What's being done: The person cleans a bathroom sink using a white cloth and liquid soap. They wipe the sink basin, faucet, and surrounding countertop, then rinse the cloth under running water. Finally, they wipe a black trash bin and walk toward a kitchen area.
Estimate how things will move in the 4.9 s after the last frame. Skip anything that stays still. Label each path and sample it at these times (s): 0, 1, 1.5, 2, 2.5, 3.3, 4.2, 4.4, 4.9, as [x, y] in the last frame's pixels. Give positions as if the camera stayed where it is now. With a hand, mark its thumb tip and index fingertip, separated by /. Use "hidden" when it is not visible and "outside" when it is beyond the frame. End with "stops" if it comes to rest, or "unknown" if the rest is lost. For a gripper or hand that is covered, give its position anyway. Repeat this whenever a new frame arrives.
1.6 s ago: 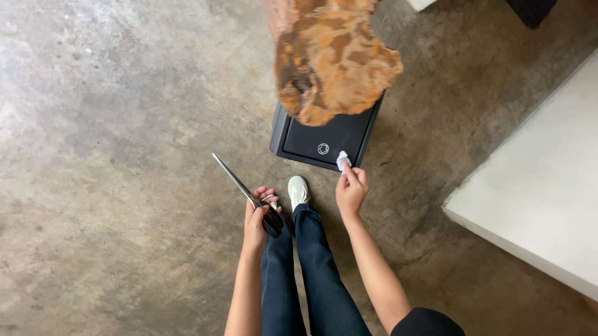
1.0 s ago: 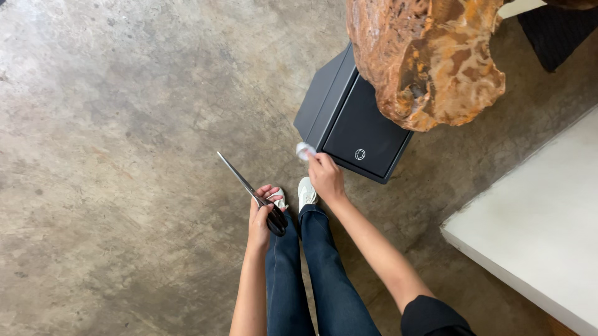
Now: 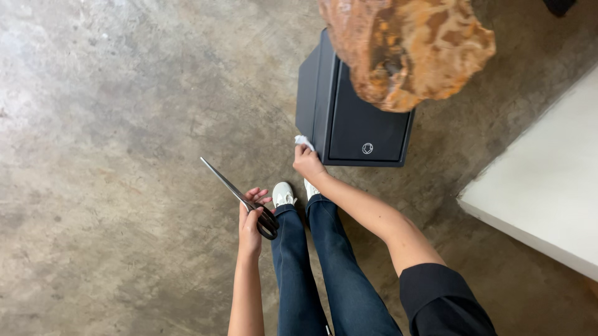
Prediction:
black-handled scissors: [249, 205] [313, 182] [312, 176] [327, 176] [329, 173] [330, 172] [320, 177] [332, 171] [334, 168]
small white cloth: [304, 143] [391, 165] [389, 134] [399, 79] [391, 139] [399, 89] [409, 77] [409, 66] [401, 51]
left hand: [259, 210]/[257, 188] [323, 188]/[321, 171] [323, 174]/[316, 168] [336, 177]/[327, 164] [338, 176]/[316, 153] [338, 175]/[316, 151] [332, 186]/[321, 163] [343, 180]/[332, 155] [347, 183]/[342, 162]
right hand: [305, 156]/[307, 149] [391, 172]/[389, 170] [390, 147]/[389, 138] [399, 89]/[397, 83] [391, 149]/[388, 144] [401, 106]/[397, 100] [412, 83]/[411, 74] [413, 70]/[412, 62] [401, 62]/[399, 55]

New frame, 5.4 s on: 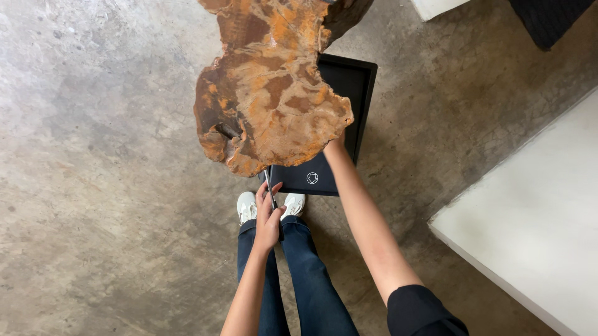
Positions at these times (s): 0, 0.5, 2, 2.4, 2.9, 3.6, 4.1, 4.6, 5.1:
black-handled scissors: [271, 194] [273, 194] [268, 202] [257, 213] [237, 217] [214, 214] [217, 206] [217, 207] [211, 212]
small white cloth: [346, 76] [337, 72] [277, 167] [336, 177] [249, 163] [251, 128] [252, 109] [276, 88] [245, 189]
left hand: [282, 209]/[281, 186] [283, 210]/[282, 186] [274, 212]/[268, 182] [265, 223]/[265, 194] [246, 229]/[244, 199] [222, 229]/[224, 201] [227, 222]/[228, 193] [226, 223]/[229, 195] [221, 226]/[222, 197]
right hand: [307, 119]/[316, 103] [342, 81]/[340, 70] [290, 178]/[280, 173] [341, 184]/[336, 176] [262, 173]/[253, 166] [268, 129]/[268, 132] [263, 126]/[263, 124] [271, 101]/[274, 103] [248, 199]/[249, 196]

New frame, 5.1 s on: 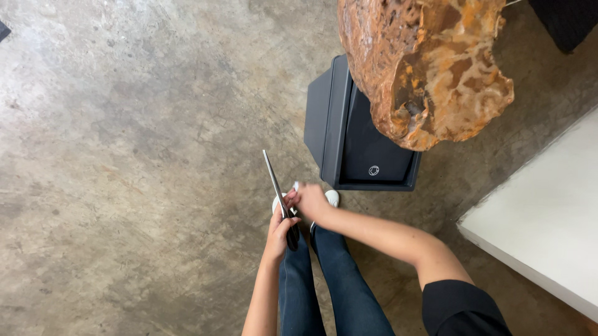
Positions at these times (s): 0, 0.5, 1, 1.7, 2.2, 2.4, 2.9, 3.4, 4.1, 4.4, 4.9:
black-handled scissors: [283, 206] [281, 213] [286, 207] [324, 205] [325, 205] [327, 197] [335, 186] [345, 140] [455, 311] outside outside
small white cloth: [297, 187] [335, 170] [387, 148] [388, 150] [367, 158] hidden hidden hidden hidden hidden hidden
black swing-lid trash bin: [363, 131] [363, 131] [363, 131] [380, 126] [381, 123] [381, 123] [381, 115] [390, 95] [375, 104] [375, 104] hidden
left hand: [294, 220]/[293, 191] [290, 226]/[290, 199] [297, 220]/[295, 192] [334, 215]/[330, 190] [335, 214]/[329, 192] [336, 205]/[335, 188] [343, 193]/[342, 176] [354, 152]/[350, 138] [465, 320]/[463, 319] outside outside
right hand: [301, 197]/[301, 194] [305, 181]/[306, 184] [392, 148]/[392, 146] [395, 156]/[391, 151] [370, 172]/[366, 168] [408, 168]/[421, 153] [387, 168]/[388, 165] [376, 157]/[385, 153] [440, 319]/[409, 293] outside outside

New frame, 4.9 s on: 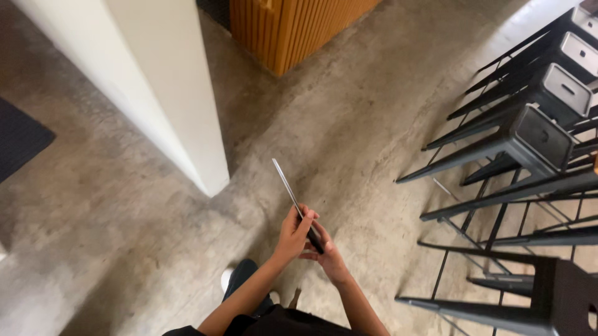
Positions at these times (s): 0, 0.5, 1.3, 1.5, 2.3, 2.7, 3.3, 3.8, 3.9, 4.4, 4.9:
black-handled scissors: [302, 215] [297, 84] outside outside outside outside outside outside outside outside outside
left hand: [309, 215]/[309, 216] [305, 80]/[305, 85] outside outside outside outside outside outside outside outside outside
right hand: [329, 244]/[311, 221] [312, 102]/[291, 105] outside outside outside outside outside outside outside outside outside

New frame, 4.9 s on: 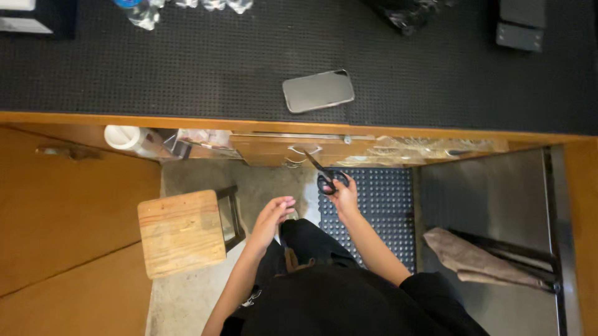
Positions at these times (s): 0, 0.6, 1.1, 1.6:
black-handled scissors: [324, 173] [302, 149] stops
left hand: [282, 204]/[291, 199] [259, 209]/[266, 202] [217, 254]/[211, 241] outside
right hand: [335, 180]/[341, 174] [302, 150]/[298, 146] [223, 257]/[213, 254] outside

